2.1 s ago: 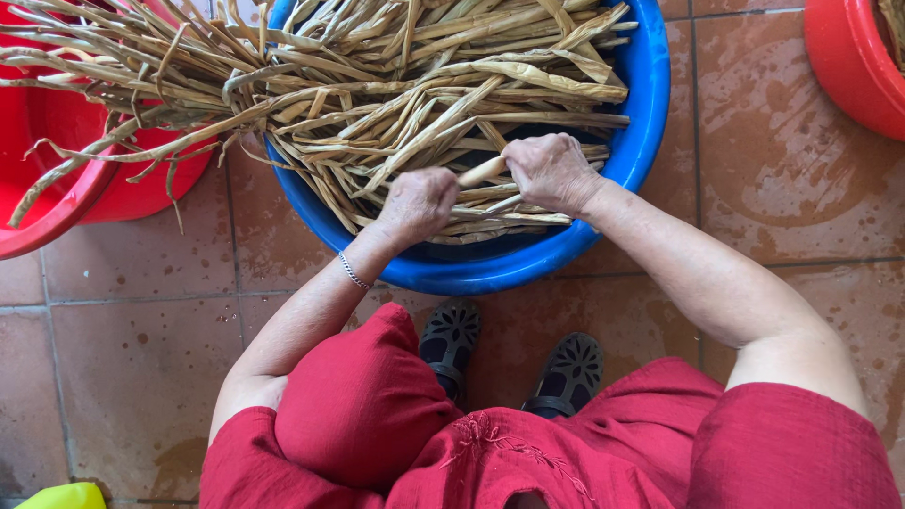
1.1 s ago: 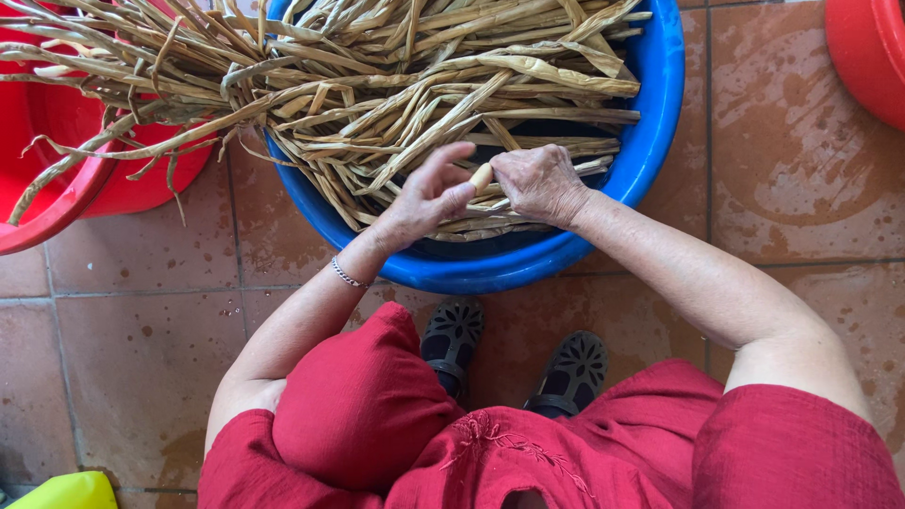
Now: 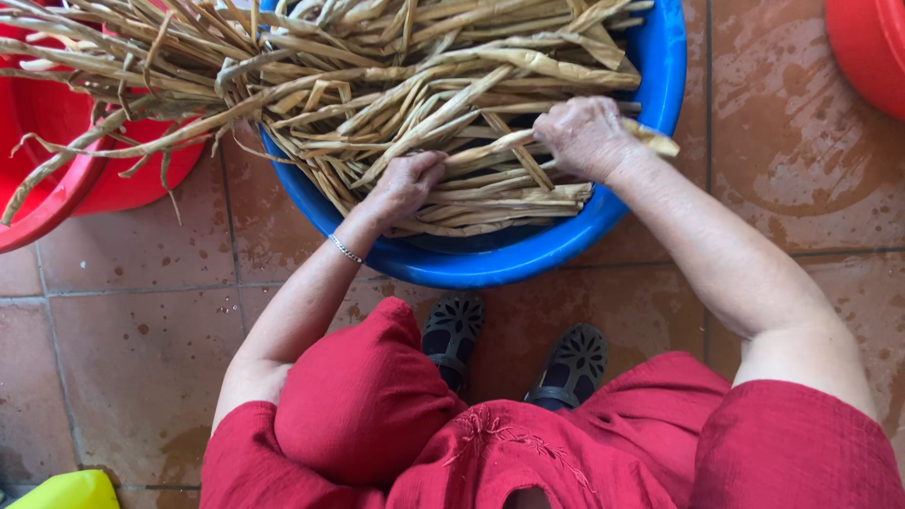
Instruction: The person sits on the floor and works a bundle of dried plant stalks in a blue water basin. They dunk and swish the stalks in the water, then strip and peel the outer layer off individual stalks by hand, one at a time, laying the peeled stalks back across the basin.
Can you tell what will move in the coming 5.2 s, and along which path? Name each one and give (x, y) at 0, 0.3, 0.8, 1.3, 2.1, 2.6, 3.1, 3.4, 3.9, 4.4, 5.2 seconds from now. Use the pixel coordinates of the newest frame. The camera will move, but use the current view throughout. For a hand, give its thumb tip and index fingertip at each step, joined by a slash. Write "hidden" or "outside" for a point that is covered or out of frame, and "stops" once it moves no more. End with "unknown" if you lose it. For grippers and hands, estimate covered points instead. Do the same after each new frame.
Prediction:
tan dried plant stalk: (509, 143) (516, 134) (525, 154) (456, 184) (449, 142) (432, 165) (441, 173) hidden hidden hidden hidden
tan dried plant stalk: hidden hidden hidden hidden (505, 194) (515, 172) (513, 191) (486, 164) (507, 184) (487, 167) (488, 190)
left hand: (445, 168)/(445, 159) (447, 168)/(449, 155) (398, 157)/(402, 148) (470, 198)/(464, 183) (444, 165)/(452, 142) (471, 207)/(471, 164) (469, 205)/(470, 208) (455, 164)/(452, 152) (473, 206)/(475, 204) (465, 179)/(460, 156) (476, 207)/(470, 212)
right hand: (551, 132)/(553, 135) (510, 146)/(496, 123) (567, 131)/(563, 130) (544, 155)/(545, 140) (559, 187)/(554, 174) (574, 172)/(557, 155) (561, 169)/(555, 165) (530, 186)/(520, 171) (539, 167)/(540, 166) (518, 189)/(514, 189) (506, 177)/(506, 177)

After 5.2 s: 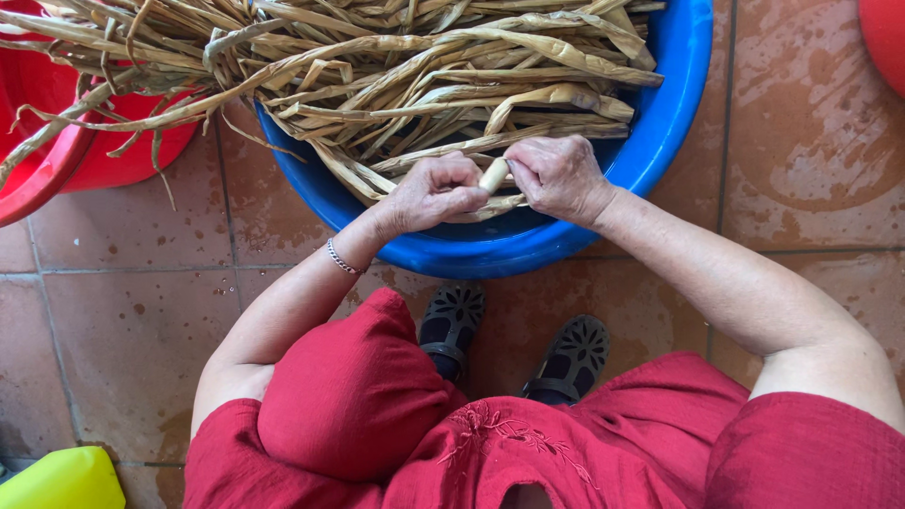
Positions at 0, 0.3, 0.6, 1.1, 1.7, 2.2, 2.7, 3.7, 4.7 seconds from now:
tan dried plant stalk: (493, 174) (480, 161) (486, 184) (484, 204) (476, 200) (493, 146) (494, 165) hidden hidden
left hand: (480, 192)/(474, 197) (462, 167)/(458, 179) (477, 203)/(472, 213) (486, 222)/(491, 188) (480, 208)/(472, 198) (460, 175)/(465, 142) (460, 184)/(469, 153) (459, 177)/(461, 151) (484, 193)/(479, 199)
right hand: (512, 161)/(512, 161) (502, 158)/(505, 157) (499, 169)/(497, 167) (494, 189)/(494, 188) (485, 198)/(483, 198) (522, 146)/(517, 138) (536, 196)/(531, 171) (537, 188)/(530, 190) (536, 155)/(540, 157)

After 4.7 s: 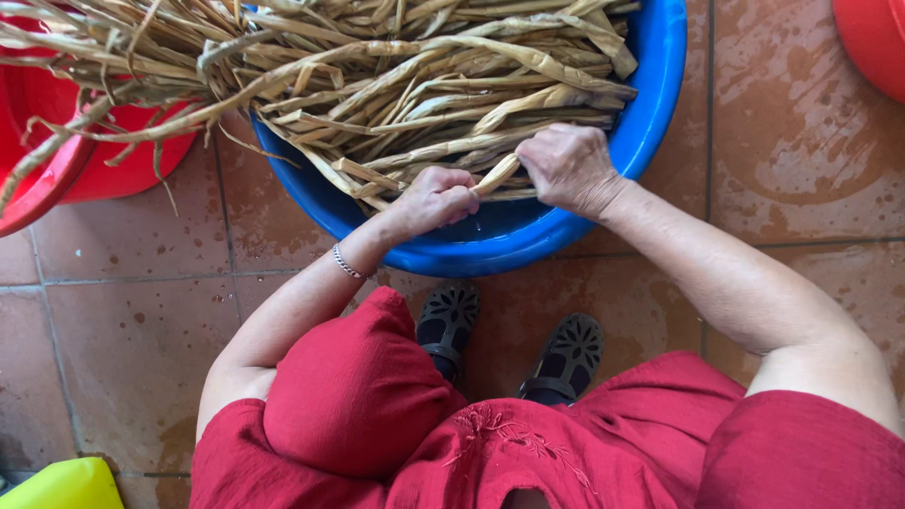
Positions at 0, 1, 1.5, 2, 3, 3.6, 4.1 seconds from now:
tan dried plant stalk: (496, 175) (483, 177) (476, 180) (465, 183) hidden hidden hidden
left hand: (476, 197)/(471, 203) (469, 195)/(470, 197) (474, 194)/(477, 156) (465, 180)/(464, 173) (445, 178)/(451, 149) (464, 179)/(461, 186) (455, 159)/(452, 146)
right hand: (525, 158)/(529, 160) (500, 163)/(502, 163) (483, 167)/(491, 168) (474, 180)/(484, 184) (529, 170)/(522, 171) (517, 155)/(519, 157) (513, 163)/(516, 157)

